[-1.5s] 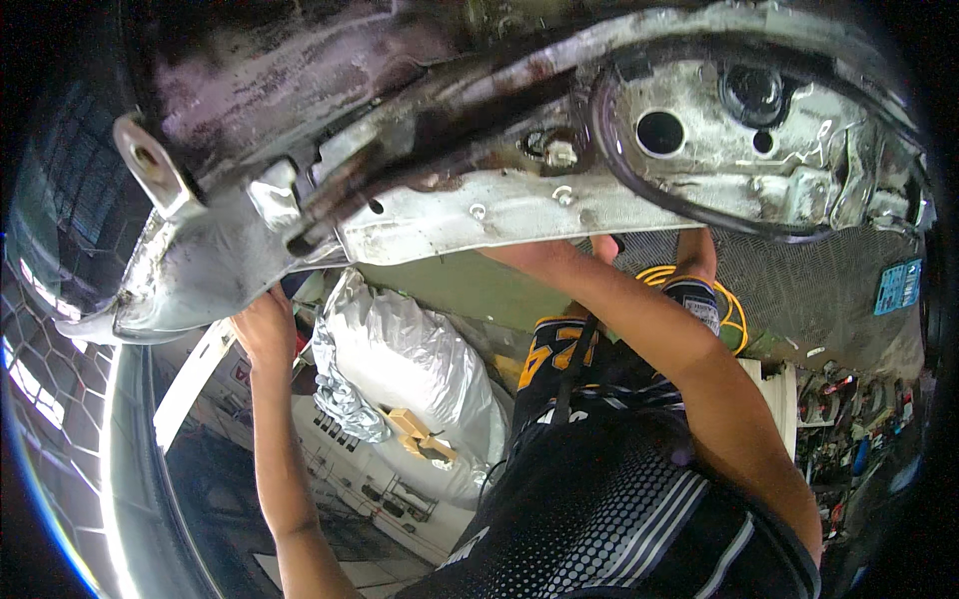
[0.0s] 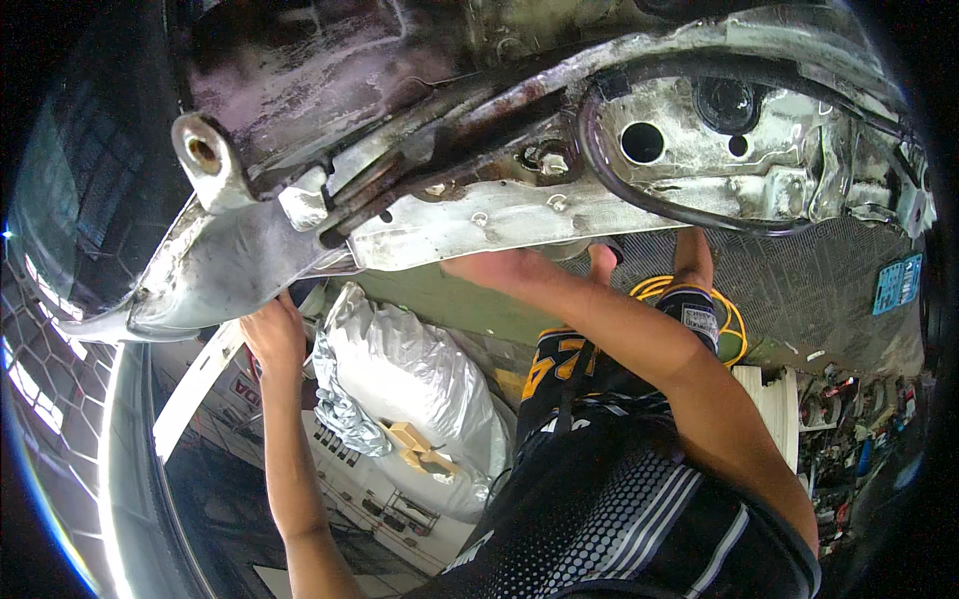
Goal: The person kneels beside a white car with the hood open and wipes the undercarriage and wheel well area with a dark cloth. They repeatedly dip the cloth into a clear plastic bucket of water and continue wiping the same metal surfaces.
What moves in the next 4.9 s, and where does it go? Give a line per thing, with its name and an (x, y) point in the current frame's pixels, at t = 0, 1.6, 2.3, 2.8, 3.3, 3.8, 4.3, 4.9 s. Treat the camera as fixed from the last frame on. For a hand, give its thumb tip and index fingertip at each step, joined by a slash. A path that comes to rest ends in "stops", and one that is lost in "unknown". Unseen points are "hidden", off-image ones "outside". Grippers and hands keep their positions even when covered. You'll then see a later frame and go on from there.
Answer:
dark blue cloth: (301, 291) (300, 300) (305, 293) (311, 284) (337, 282) (561, 217) (592, 185) (477, 305)
left hand: (278, 278)/(252, 272) (276, 292)/(262, 279) (282, 282)/(260, 275) (280, 268)/(248, 272) (322, 275)/(285, 267) (560, 204)/(558, 199) (588, 183)/(586, 178) (494, 317)/(507, 295)
right hand: (429, 252)/(414, 228) (450, 248)/(433, 210) (453, 251)/(439, 226) (433, 249)/(424, 220) (453, 228)/(443, 200) (479, 189)/(467, 168) (486, 202)/(466, 186) (448, 184)/(440, 172)

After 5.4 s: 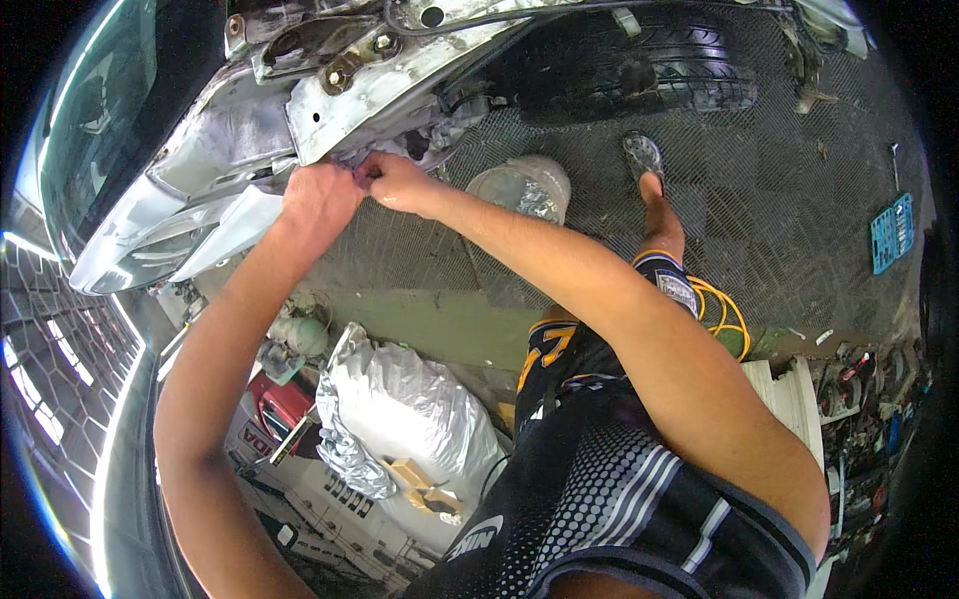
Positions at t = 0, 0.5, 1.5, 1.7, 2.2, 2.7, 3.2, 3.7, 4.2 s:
dark blue cloth: (360, 177) (269, 223) (270, 238) (270, 237) (271, 233) (270, 227) (270, 233) stops
small black sandpaper piece: (435, 169) (402, 170) hidden hidden hidden hidden hidden hidden hidden
left hand: (334, 199)/(332, 197) (278, 229)/(281, 198) (275, 238)/(298, 215) (276, 235)/(299, 213) (274, 238)/(299, 212) (275, 237)/(298, 212) (277, 235)/(298, 213) stops
right hand: (358, 191)/(358, 181) (391, 178)/(392, 168) (413, 214)/(387, 200) (418, 211)/(399, 200) (397, 227)/(382, 202) (425, 216)/(412, 197) (416, 196)/(402, 180) (407, 189)/(396, 173) (402, 188)/(392, 172)

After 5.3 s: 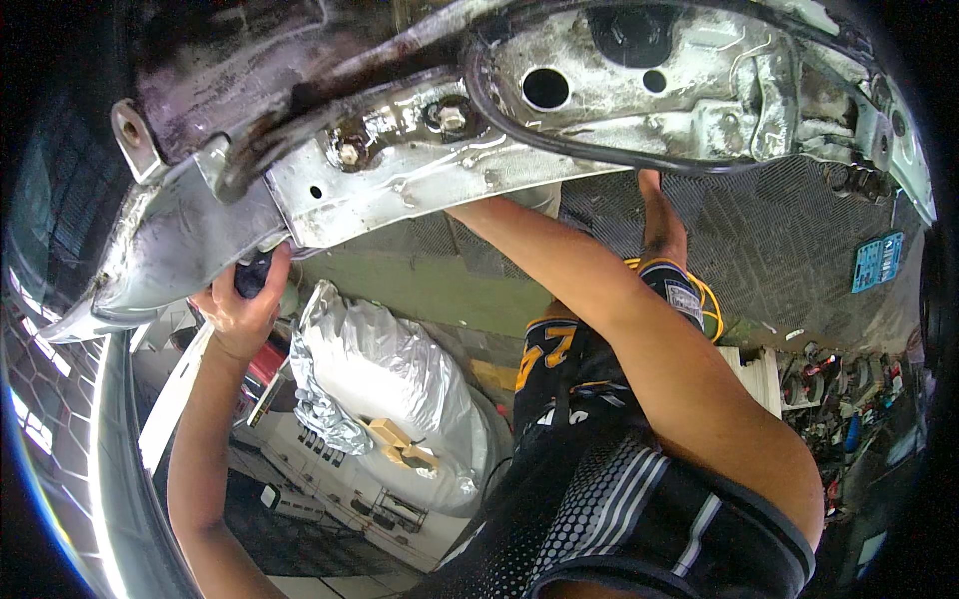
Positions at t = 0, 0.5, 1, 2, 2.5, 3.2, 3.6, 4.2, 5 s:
right hand: (390, 174)/(382, 152) (432, 202)/(424, 178) (400, 223)/(375, 195) (407, 177)/(355, 176) (390, 212)/(365, 182) (393, 207)/(370, 177) (396, 205)/(375, 175) (387, 199)/(368, 168) (386, 250)/(357, 215)

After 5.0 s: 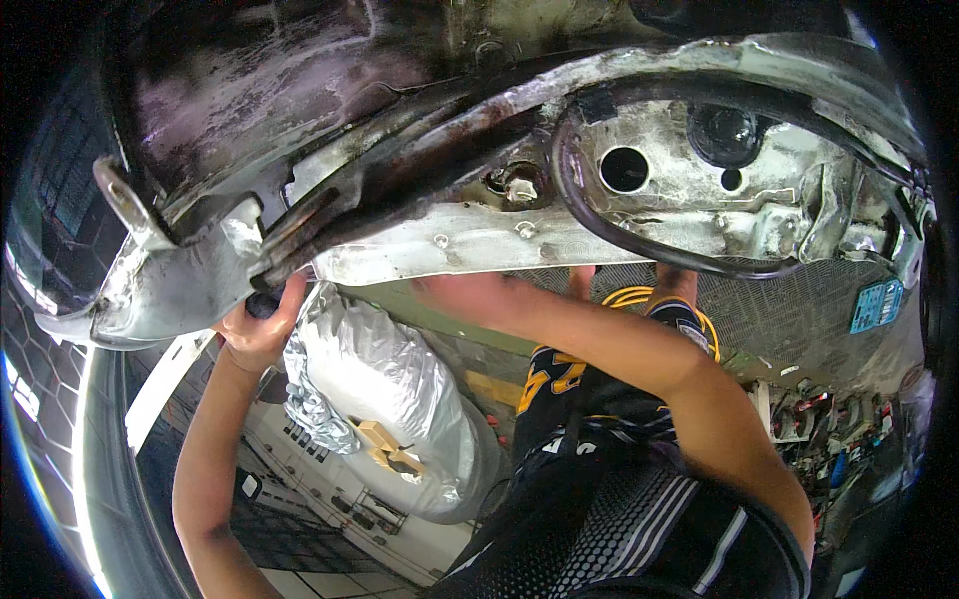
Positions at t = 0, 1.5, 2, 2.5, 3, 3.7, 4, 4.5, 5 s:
dark blue cloth: (262, 304) (263, 296) (267, 292) (263, 292) (259, 296) (264, 288) (261, 292) (264, 292) (381, 310)
left hand: (278, 293)/(306, 274) (284, 294)/(302, 274) (287, 287)/(306, 270) (287, 284)/(305, 273) (284, 295)/(296, 274) (277, 287)/(303, 273) (275, 293)/(301, 274) (288, 292)/(297, 269) (387, 307)/(379, 294)
right hand: (401, 271)/(374, 233) (350, 268)/(332, 240) (356, 262)/(336, 242) (343, 273)/(328, 254) (343, 274)/(326, 254) (345, 264)/(330, 247) (344, 266)/(326, 246) (456, 196)/(421, 190) (593, 192)/(598, 185)

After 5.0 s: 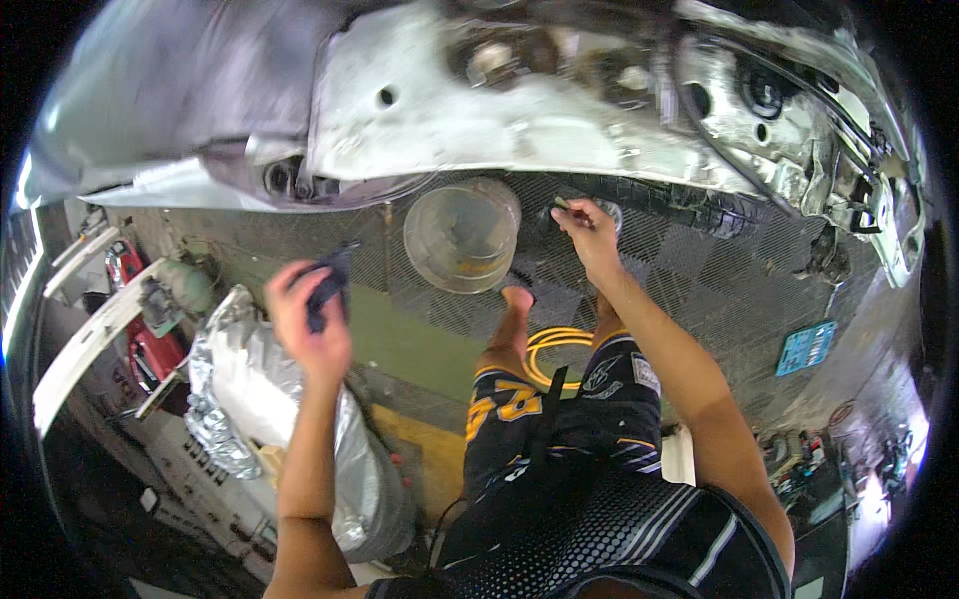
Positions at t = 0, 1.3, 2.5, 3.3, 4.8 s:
dark blue cloth: (322, 291) (438, 324) (446, 255) (496, 274) (307, 157)
small black sandpaper piece: (569, 210) (559, 286) (453, 208) (608, 246) (652, 275)
left hand: (328, 289)/(324, 269) (453, 335)/(455, 284) (466, 266)/(437, 203) (516, 284)/(496, 265) (320, 191)/(320, 180)
right hand: (554, 213)/(559, 208) (573, 278)/(568, 267) (435, 202)/(445, 188) (616, 232)/(604, 232) (654, 266)/(647, 259)

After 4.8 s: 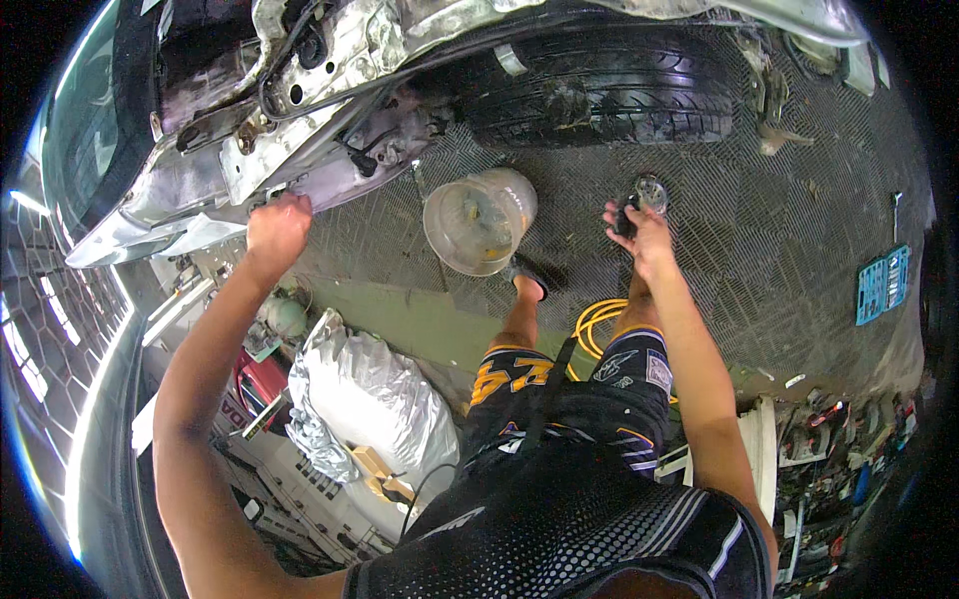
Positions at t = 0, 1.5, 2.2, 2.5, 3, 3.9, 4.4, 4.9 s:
dark blue cloth: (282, 201) (440, 234) (455, 289) (449, 300) (424, 344) (507, 227) (474, 251) (409, 299)
small black sandpaper piece: (626, 217) (502, 199) (756, 305) (736, 307) (768, 304) (619, 256) (613, 225) (474, 221)
left hand: (295, 219)/(295, 211) (448, 224)/(435, 223) (467, 293)/(458, 275) (462, 305)/(453, 288) (436, 347)/(426, 333) (508, 218)/(498, 209) (525, 200)/(517, 194) (410, 296)/(410, 280)
right hand: (625, 206)/(617, 202) (493, 194)/(499, 189) (755, 299)/(760, 301) (739, 302)/(744, 300) (768, 299)/(772, 300) (613, 233)/(615, 234) (608, 215)/(608, 213) (459, 224)/(464, 218)

